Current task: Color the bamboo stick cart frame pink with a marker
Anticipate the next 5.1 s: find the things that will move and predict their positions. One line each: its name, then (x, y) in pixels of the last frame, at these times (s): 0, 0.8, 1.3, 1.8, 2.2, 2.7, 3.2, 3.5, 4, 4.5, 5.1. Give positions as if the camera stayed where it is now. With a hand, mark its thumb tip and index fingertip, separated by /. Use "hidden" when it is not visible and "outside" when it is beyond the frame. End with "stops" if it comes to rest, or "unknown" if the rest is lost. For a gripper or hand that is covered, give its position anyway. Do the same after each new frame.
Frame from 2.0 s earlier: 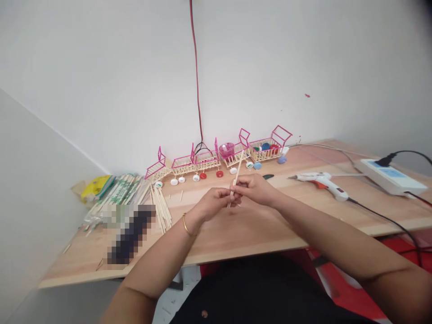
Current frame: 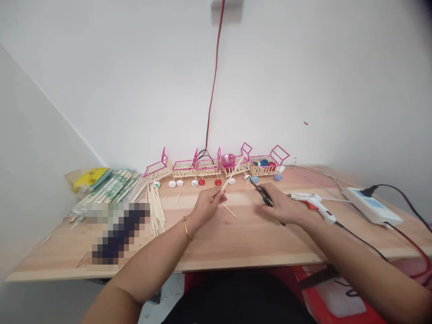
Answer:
dark green-handled cutting shears: (265, 195) (248, 198) (245, 196) (247, 201) (258, 197) (242, 193) (265, 202) (278, 201) stops
small bunch of bamboo sticks: (226, 184) (235, 192) (233, 191) (226, 196) (205, 182) (203, 181) (214, 184) (216, 188) (217, 188) (207, 180) (211, 192)
short bamboo stick piece: (229, 211) (229, 211) (229, 211) (229, 211) (229, 211) (229, 211) (229, 211) (229, 211) (229, 211) (229, 211) (240, 189)
left hand: (225, 192)/(226, 200) (228, 197)/(231, 197) (227, 200)/(226, 209) (227, 201)/(228, 199) (210, 180)/(207, 186) (217, 184)/(209, 186) (223, 193)/(219, 197) (221, 199)/(218, 203) (226, 194)/(219, 200) (217, 182)/(213, 188) (215, 186)/(218, 188)
right hand: (262, 206)/(256, 195) (247, 206)/(242, 190) (245, 205)/(243, 198) (240, 208)/(244, 207) (256, 205)/(256, 196) (240, 199)/(240, 190) (257, 204)/(262, 195) (236, 191)/(233, 190) (227, 195)/(227, 197) (244, 206)/(252, 214) (244, 198)/(246, 200)

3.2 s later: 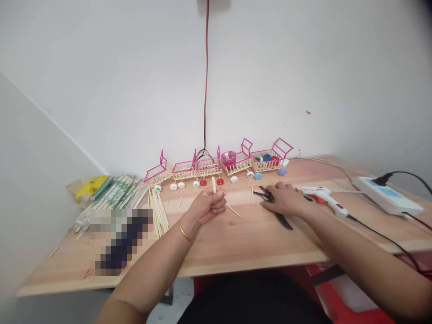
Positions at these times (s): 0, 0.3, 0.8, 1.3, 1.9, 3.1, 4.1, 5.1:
dark green-handled cutting shears: (270, 199) (283, 199) stops
small bunch of bamboo sticks: (214, 185) (216, 190) (218, 189) (207, 181) (213, 193) (231, 197) (235, 197) (237, 199)
short bamboo stick piece: (234, 211) (234, 211) (234, 211) (234, 211) (243, 187) hidden (234, 189) (234, 189)
left hand: (224, 194)/(220, 198) (223, 201)/(220, 205) (228, 196)/(221, 201) (218, 183)/(215, 189) (216, 187)/(220, 188) (235, 199)/(235, 206) (226, 201)/(228, 201) (157, 201)/(155, 202)
right hand: (262, 202)/(266, 191) (237, 191)/(234, 191) (229, 196)/(229, 198) (247, 206)/(256, 214) (248, 196)/(250, 198) (232, 192)/(231, 193) (234, 197)/(241, 202) (234, 200)/(242, 207)

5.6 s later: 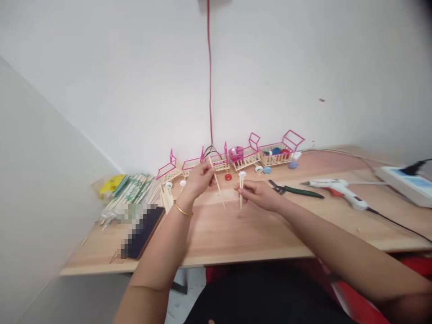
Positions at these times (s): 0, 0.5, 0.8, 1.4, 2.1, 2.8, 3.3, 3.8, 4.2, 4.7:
dark green-handled cutting shears: (289, 190) (289, 190) (289, 190) (289, 190) (289, 190) (289, 190) (284, 197) (286, 194) (266, 188) (260, 194)
long bamboo stick: (217, 182) (238, 176) (240, 177) (239, 178) (240, 179) (236, 177) (236, 178) (243, 188) (242, 191) (248, 190)
left hand: (217, 168)/(214, 176) (239, 179)/(240, 183) (244, 186)/(243, 188) (247, 188)/(243, 191) (247, 189)/(245, 188) (243, 181)/(242, 182) (242, 181)/(241, 184) (248, 190)/(247, 191) (246, 189)/(247, 190) (251, 200)/(252, 199)
right hand: (239, 191)/(237, 194) (239, 195)/(244, 201) (240, 192)/(244, 198) (240, 196)/(242, 202) (240, 202)/(246, 208) (246, 201)/(246, 194) (285, 207)/(286, 192) (286, 205)/(278, 191) (274, 202)/(256, 178) (271, 207)/(250, 186)

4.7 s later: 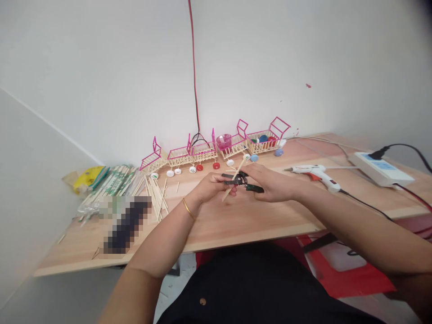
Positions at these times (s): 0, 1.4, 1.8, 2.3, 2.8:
long bamboo stick: (234, 178) (237, 176) (239, 177) (238, 179) (226, 188)
right hand: (255, 193)/(236, 174) (249, 188)/(238, 179) (249, 188)/(236, 178) (250, 191)/(241, 183) (255, 191)/(248, 181)

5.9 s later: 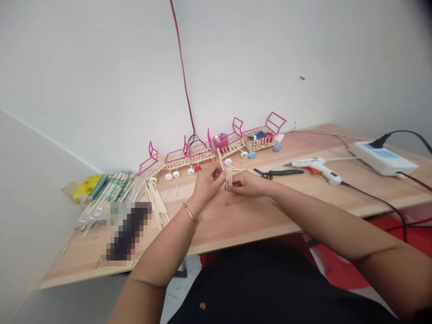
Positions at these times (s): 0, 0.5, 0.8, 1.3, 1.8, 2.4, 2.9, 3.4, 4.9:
dark green-handled cutting shears: (274, 175) (274, 175) (274, 175) (274, 175) (274, 175) (274, 175) (271, 186) (275, 184) (251, 198)
small bunch of bamboo sticks: (229, 180) (226, 186) (226, 184) (226, 184) (226, 184) (227, 183) (228, 184) (228, 188) (234, 205)
long bamboo stick: (221, 165) (224, 174) (224, 172) (223, 172) (221, 172) (223, 172) (225, 174) (226, 178) (242, 194)
left hand: (225, 173)/(222, 177) (231, 185)/(226, 189) (230, 184)/(226, 190) (232, 182)/(230, 184) (231, 179)/(229, 184) (231, 180)/(233, 178) (232, 179)/(233, 179) (234, 184)/(234, 185) (245, 208)/(243, 212)
right hand: (228, 192)/(233, 195) (228, 194)/(234, 199) (227, 196)/(234, 200) (226, 192)/(231, 197) (228, 193)/(235, 198) (228, 192)/(235, 199) (253, 195)/(249, 175) (280, 196)/(272, 178) (259, 203)/(241, 190)

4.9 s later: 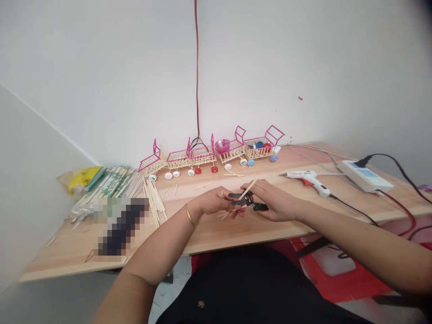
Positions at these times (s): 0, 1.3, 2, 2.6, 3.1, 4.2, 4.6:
dark green-handled cutting shears: (250, 201) (249, 190) (250, 192) (262, 191) (273, 180) stops
small bunch of bamboo sticks: (234, 206) (233, 196) (231, 201) (226, 182) (227, 190) (222, 183) (225, 184)
long bamboo stick: (242, 196) (241, 183) (240, 188) (231, 174) hidden (220, 170) hidden
left hand: (245, 209)/(241, 213) (241, 191)/(239, 192) (242, 196)/(237, 198) (231, 178)/(230, 182) (234, 186)/(228, 192) (225, 171)/(225, 174) (229, 174)/(232, 179)
right hand: (256, 207)/(240, 193) (254, 200)/(241, 184) (255, 202)/(242, 190) (251, 182)/(250, 171) (233, 186)/(234, 187) (231, 178)/(226, 176) (226, 189)/(227, 192)

